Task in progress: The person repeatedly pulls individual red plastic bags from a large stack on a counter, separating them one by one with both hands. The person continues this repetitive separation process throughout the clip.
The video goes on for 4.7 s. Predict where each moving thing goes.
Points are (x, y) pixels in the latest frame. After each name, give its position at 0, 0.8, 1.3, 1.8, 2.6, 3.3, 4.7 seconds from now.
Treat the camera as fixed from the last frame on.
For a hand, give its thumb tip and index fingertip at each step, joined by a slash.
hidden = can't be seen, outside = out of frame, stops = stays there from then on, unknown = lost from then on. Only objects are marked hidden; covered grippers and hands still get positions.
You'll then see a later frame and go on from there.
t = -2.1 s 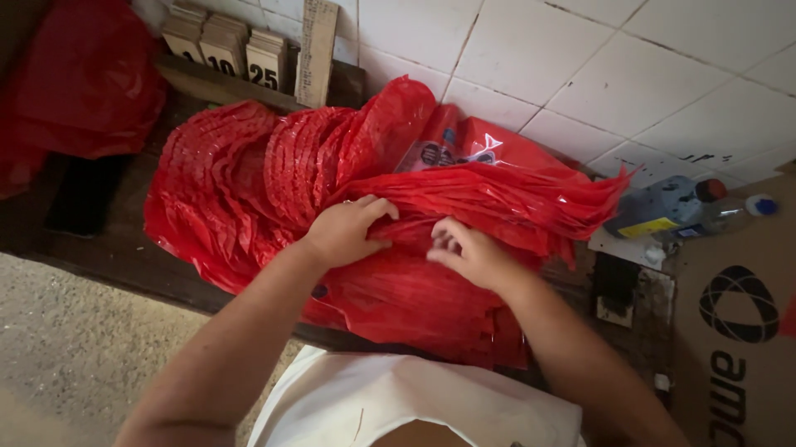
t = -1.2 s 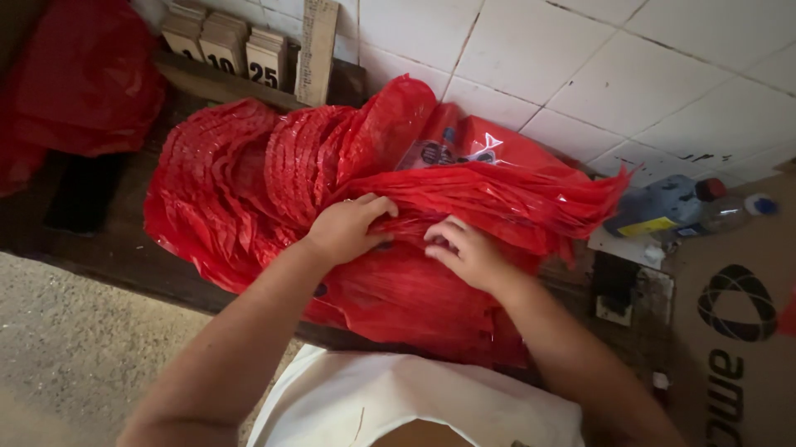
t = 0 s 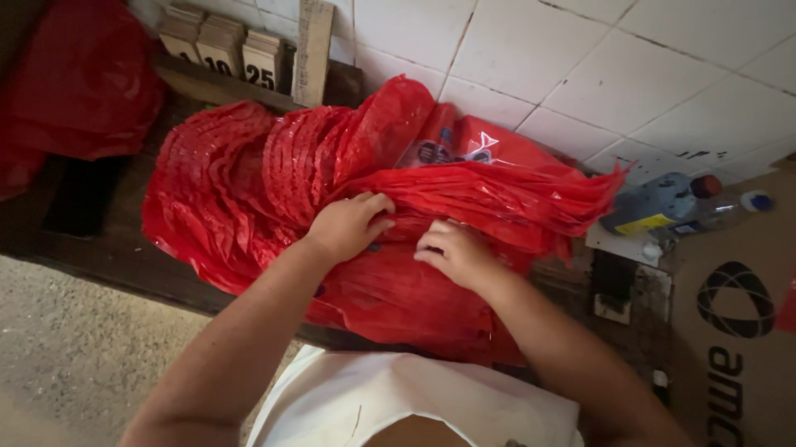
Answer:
left hand: (391, 223)/(392, 211) (381, 231)/(391, 225) (375, 250)/(381, 229) (378, 265)/(378, 226) (375, 229)/(376, 222) (376, 228)/(376, 222) (366, 238)/(375, 230)
right hand: (415, 258)/(418, 250) (434, 251)/(432, 243) (421, 261)/(422, 255) (410, 268)/(413, 261) (408, 261)/(407, 258) (408, 258)/(409, 230) (408, 286)/(407, 277)

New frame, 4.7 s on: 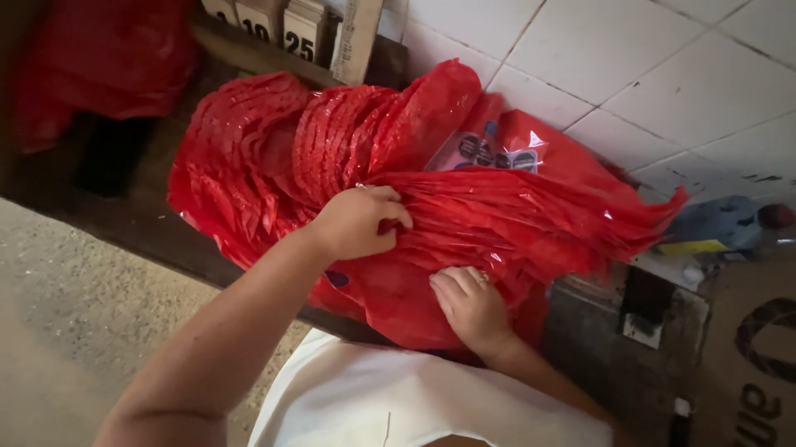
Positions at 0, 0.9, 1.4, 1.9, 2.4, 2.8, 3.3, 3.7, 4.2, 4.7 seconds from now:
left hand: (397, 234)/(407, 226) (409, 227)/(406, 219) (412, 223)/(407, 216) (407, 218)/(406, 209) (408, 226)/(409, 214) (408, 227)/(410, 216) (410, 225)/(410, 214) (409, 228)/(409, 216) (408, 223)/(405, 212) (403, 224)/(403, 209)
right hand: (433, 287)/(434, 277) (437, 286)/(429, 276) (441, 274)/(433, 263) (441, 282)/(443, 264) (440, 279)/(437, 271) (445, 281)/(442, 274) (446, 281)/(445, 274) (446, 284)/(441, 269) (458, 247)/(454, 235) (453, 253)/(452, 235)

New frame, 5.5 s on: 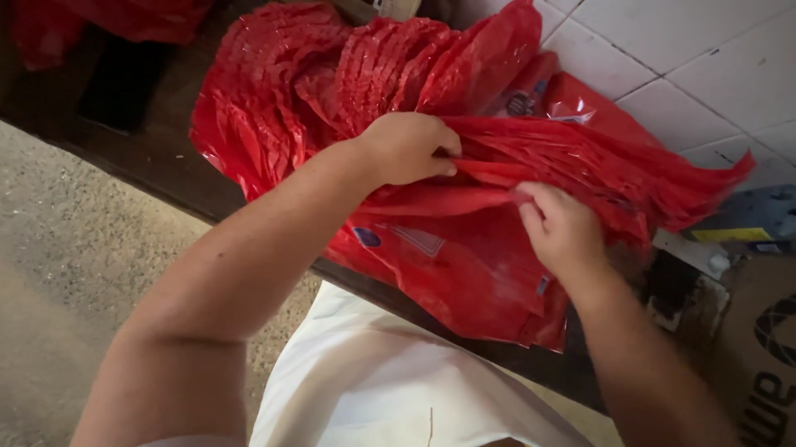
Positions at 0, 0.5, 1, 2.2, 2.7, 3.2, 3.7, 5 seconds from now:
stack of red plastic bags: (463, 159) (463, 160) (461, 169) (503, 175) (485, 174) (488, 170) (484, 165) (483, 164)
left hand: (456, 168)/(458, 160) (445, 178)/(456, 154) (428, 216)/(452, 193) (524, 208)/(500, 163) (518, 207)/(496, 206) (498, 174)/(493, 175) (496, 205)/(507, 160) (515, 175)/(514, 170)
right hand: (522, 206)/(520, 184) (516, 201)/(518, 182) (438, 328)/(433, 278) (574, 250)/(583, 209) (547, 246)/(539, 233) (568, 226)/(584, 188) (554, 243)/(556, 217) (588, 183)/(583, 184)

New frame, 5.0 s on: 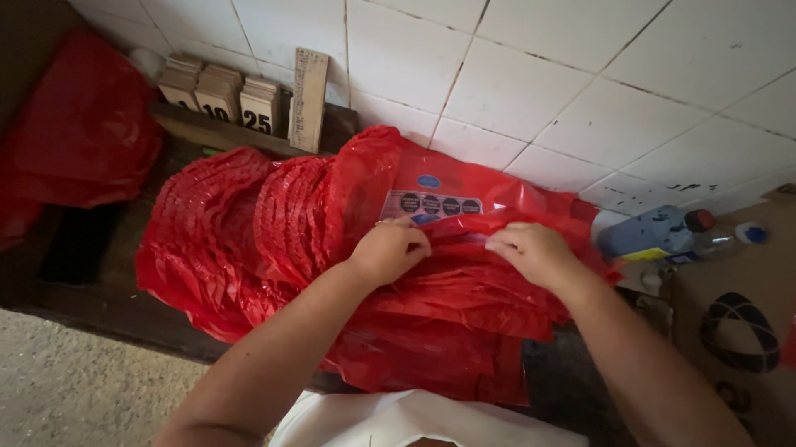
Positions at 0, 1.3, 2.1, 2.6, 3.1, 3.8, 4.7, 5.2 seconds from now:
left hand: (426, 253)/(427, 248) (431, 271)/(428, 250) (424, 259)/(423, 250) (415, 247)/(418, 256) (430, 280)/(425, 261) (411, 247)/(413, 248) (412, 264)/(414, 258) (409, 248)/(410, 255)
right hand: (490, 246)/(489, 246) (483, 248)/(483, 239) (475, 261)/(473, 251) (475, 295)/(470, 282) (483, 263)/(485, 254) (475, 284)/(467, 260) (461, 278)/(464, 264) (464, 283)/(469, 275)

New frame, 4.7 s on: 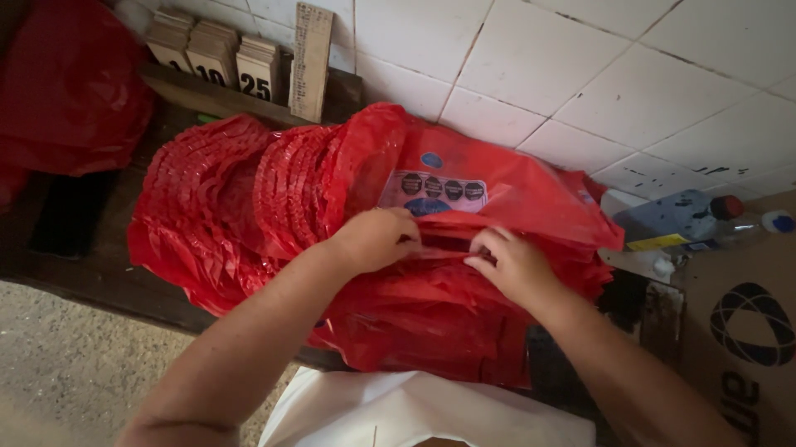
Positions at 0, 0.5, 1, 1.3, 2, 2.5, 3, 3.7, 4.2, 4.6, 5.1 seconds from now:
left hand: (418, 246)/(420, 239) (416, 229)/(417, 236) (417, 220)/(412, 217) (415, 231)/(417, 240) (424, 222)/(424, 211) (439, 247)/(435, 238) (423, 217)/(424, 211) (427, 220)/(428, 205) (430, 259)/(458, 225) (416, 287)/(431, 276) (403, 288)/(415, 273)
right hand: (469, 261)/(472, 246) (472, 266)/(477, 258) (480, 260)/(473, 246) (470, 261)/(473, 255) (471, 259)/(468, 247) (478, 254)/(486, 247) (479, 254)/(480, 242) (491, 272)/(490, 260) (498, 246)/(501, 226) (486, 253)/(486, 244) (476, 257)/(477, 252)

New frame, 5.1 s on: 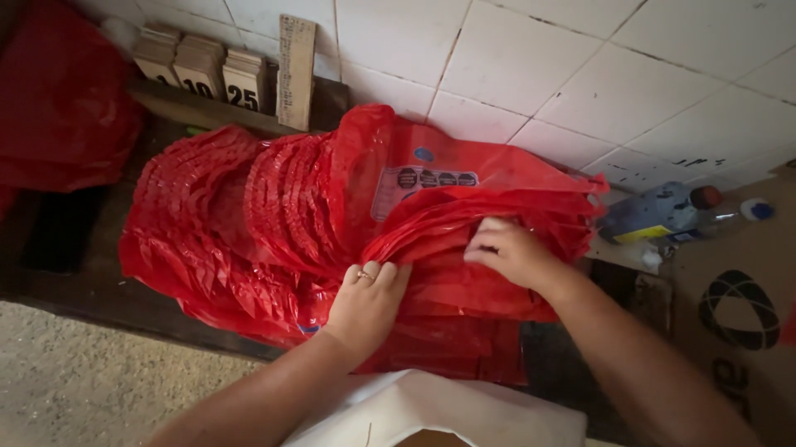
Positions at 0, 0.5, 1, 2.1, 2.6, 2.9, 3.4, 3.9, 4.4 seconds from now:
left hand: (394, 288)/(405, 273) (387, 282)/(408, 249) (398, 290)/(409, 280) (396, 292)/(411, 277) (390, 284)/(408, 268) (392, 284)/(408, 268) (387, 284)/(395, 266) (378, 295)/(367, 284) (380, 294)/(373, 276)
right hand: (465, 255)/(466, 251) (460, 273)/(452, 252) (466, 242)/(463, 232) (458, 239)/(453, 236) (451, 281)/(443, 245) (450, 257)/(446, 255) (450, 267)/(447, 238) (452, 269)/(459, 247) (458, 250)/(455, 243)

